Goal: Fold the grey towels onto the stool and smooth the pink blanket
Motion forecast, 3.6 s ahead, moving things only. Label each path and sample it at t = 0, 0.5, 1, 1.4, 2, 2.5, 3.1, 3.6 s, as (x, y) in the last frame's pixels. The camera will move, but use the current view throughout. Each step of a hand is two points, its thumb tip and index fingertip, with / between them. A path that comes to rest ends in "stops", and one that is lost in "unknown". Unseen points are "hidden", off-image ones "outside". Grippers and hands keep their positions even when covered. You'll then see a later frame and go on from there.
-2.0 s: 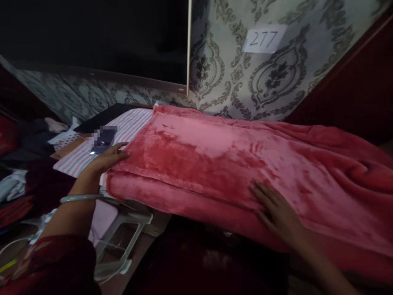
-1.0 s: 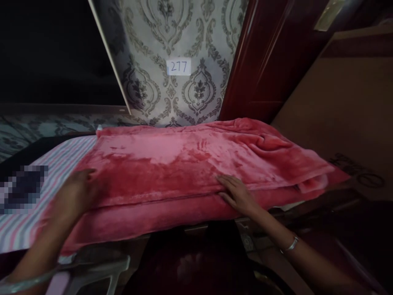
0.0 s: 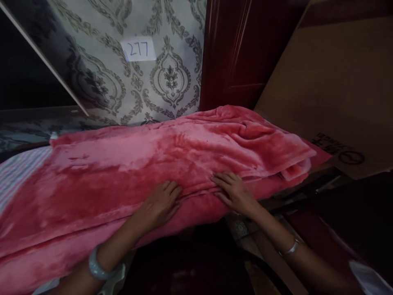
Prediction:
pink fleece blanket: (175, 172) (170, 171) (171, 171) (172, 168) (170, 166) (173, 162) (174, 163) (170, 168)
left hand: (180, 200)/(183, 195) (167, 200)/(178, 199) (170, 202)/(180, 198) (156, 146)/(153, 138) (158, 148)/(153, 140) (160, 150)/(154, 141) (90, 158)/(86, 153) (91, 156)/(86, 151)
right hand: (215, 190)/(209, 179) (225, 188)/(216, 185) (192, 201)/(184, 183) (168, 156)/(165, 143) (179, 138)/(177, 129) (172, 148)/(170, 141) (172, 148)/(171, 141) (127, 157)/(126, 148)

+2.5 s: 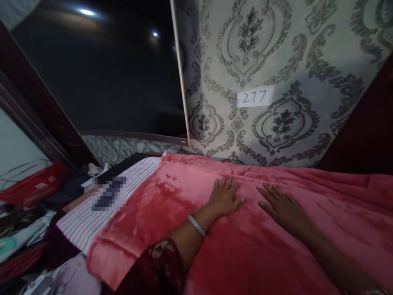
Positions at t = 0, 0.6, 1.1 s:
pink fleece blanket: (258, 225) (259, 227) (252, 233)
left hand: (246, 201)/(239, 184) (180, 175)/(178, 168) (180, 173)/(179, 166)
right hand: (259, 202)/(257, 188) (260, 202)/(258, 189) (207, 190)/(208, 178)

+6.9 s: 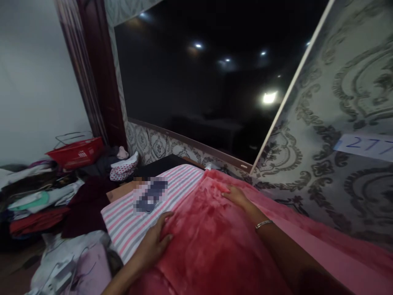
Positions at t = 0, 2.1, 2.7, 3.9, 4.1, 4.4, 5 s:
pink fleece blanket: (270, 254) outside outside outside outside outside outside
left hand: (170, 235)/(173, 215) outside outside outside outside outside outside

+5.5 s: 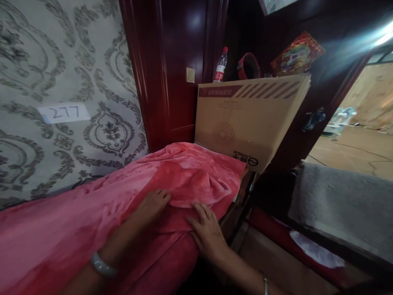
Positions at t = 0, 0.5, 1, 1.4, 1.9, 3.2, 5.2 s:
pink fleece blanket: (123, 221) (125, 229) (121, 236) (119, 236) (123, 229) (124, 226) (183, 182)
left hand: (162, 201)/(170, 201) (118, 182)/(128, 177) (109, 189)/(116, 181) (138, 204)/(145, 188) (202, 208)/(200, 207) unknown
right hand: (195, 232)/(184, 217) (208, 217)/(197, 212) (212, 224)/(205, 219) (212, 221)/(204, 216) (215, 215)/(208, 212) (237, 151)/(237, 151) (236, 157)/(237, 159)

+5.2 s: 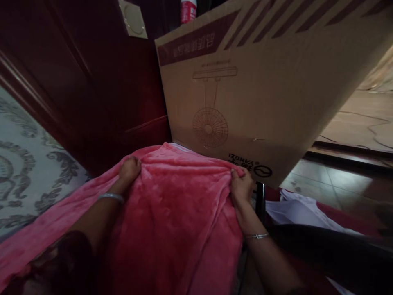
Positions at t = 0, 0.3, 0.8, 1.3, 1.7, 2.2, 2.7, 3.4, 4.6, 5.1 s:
pink fleece blanket: (144, 238) (146, 235) (166, 215) (166, 213) (146, 217) (142, 231) (154, 221) (165, 216) (167, 210) (163, 214)
right hand: (234, 170)/(234, 169) (234, 169)/(234, 169) (234, 168)/(233, 168) (235, 167)/(233, 167) (241, 167)/(234, 171) (233, 170)/(232, 170) (233, 169)/(232, 169) (234, 169)/(233, 167) (238, 170)/(240, 167) (239, 169)/(241, 167)

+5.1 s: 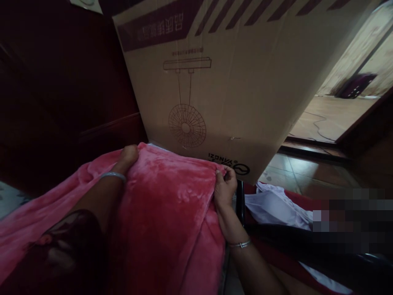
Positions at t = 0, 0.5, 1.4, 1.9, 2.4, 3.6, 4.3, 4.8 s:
pink fleece blanket: (135, 234) (123, 248) outside outside outside outside outside outside
left hand: (138, 147)/(137, 149) (133, 150)/(133, 151) (75, 193)/(79, 197) (37, 218)/(35, 222) (28, 239)/(20, 243) outside outside outside/(170, 292)

